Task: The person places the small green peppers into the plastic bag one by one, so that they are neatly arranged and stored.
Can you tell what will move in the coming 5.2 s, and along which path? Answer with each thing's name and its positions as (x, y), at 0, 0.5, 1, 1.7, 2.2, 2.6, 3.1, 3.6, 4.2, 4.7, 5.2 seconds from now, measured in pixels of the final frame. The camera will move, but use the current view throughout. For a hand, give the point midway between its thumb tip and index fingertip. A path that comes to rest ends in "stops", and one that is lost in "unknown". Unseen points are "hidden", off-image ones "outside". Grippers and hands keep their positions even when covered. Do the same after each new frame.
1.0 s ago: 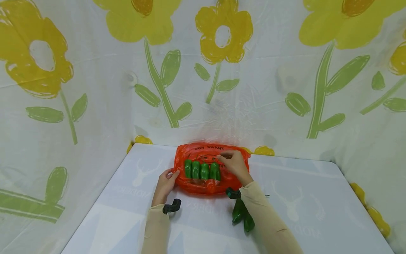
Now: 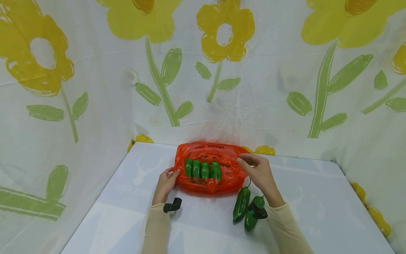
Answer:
right hand: (237, 159) (249, 163) (258, 167) (264, 177) (265, 185) (265, 191) (263, 199) (259, 201) (256, 203) stops

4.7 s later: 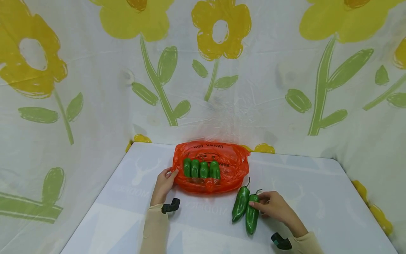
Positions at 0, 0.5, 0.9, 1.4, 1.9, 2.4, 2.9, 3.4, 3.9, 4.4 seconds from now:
slender green pepper: (252, 214) (252, 214) (253, 213) (254, 213) (257, 209) (259, 206) (261, 199) (260, 193) (258, 185) (255, 176)
right hand: (252, 203) (253, 202) (253, 201) (254, 200) (257, 197) (261, 194) (263, 187) (261, 182) (259, 174) (256, 166)

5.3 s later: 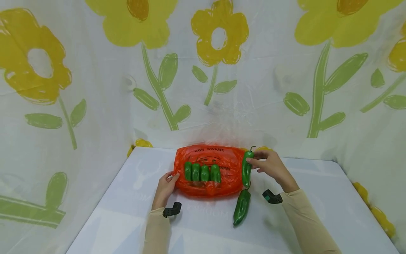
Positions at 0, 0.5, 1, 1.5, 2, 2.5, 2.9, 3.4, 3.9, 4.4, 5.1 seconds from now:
slender green pepper: (247, 169) (241, 164) (234, 164) (230, 166) (227, 170) (227, 171) (225, 172) stops
right hand: (247, 158) (242, 154) (236, 154) (230, 157) (227, 160) (226, 162) (225, 164) (223, 167) (221, 170) (221, 172) (223, 170)

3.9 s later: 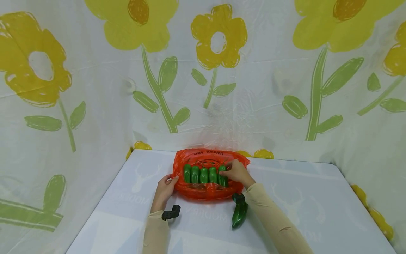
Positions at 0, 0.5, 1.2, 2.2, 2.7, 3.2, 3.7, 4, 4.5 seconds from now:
right hand: (220, 172) (220, 174) (223, 172) (241, 169) (248, 173) (254, 178) (253, 183) (249, 189) (245, 195)

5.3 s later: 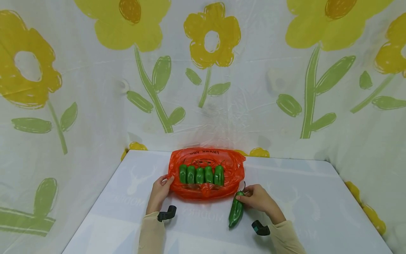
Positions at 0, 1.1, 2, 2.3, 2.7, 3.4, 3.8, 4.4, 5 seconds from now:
plump green pepper: (237, 210) (241, 207) (244, 202) (247, 197) (250, 190) (250, 178) (247, 172) (241, 165) (235, 165)
right hand: (238, 197) (242, 195) (247, 189) (251, 184) (255, 178) (254, 166) (251, 160) (246, 154) (238, 153)

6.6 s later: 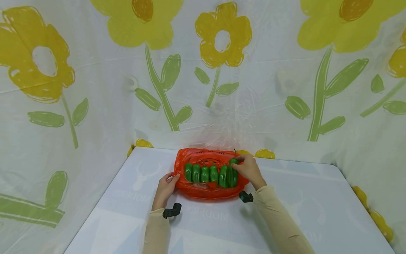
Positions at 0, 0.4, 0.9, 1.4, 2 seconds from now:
right hand: (233, 163) (232, 165) (231, 169) (230, 171) unknown

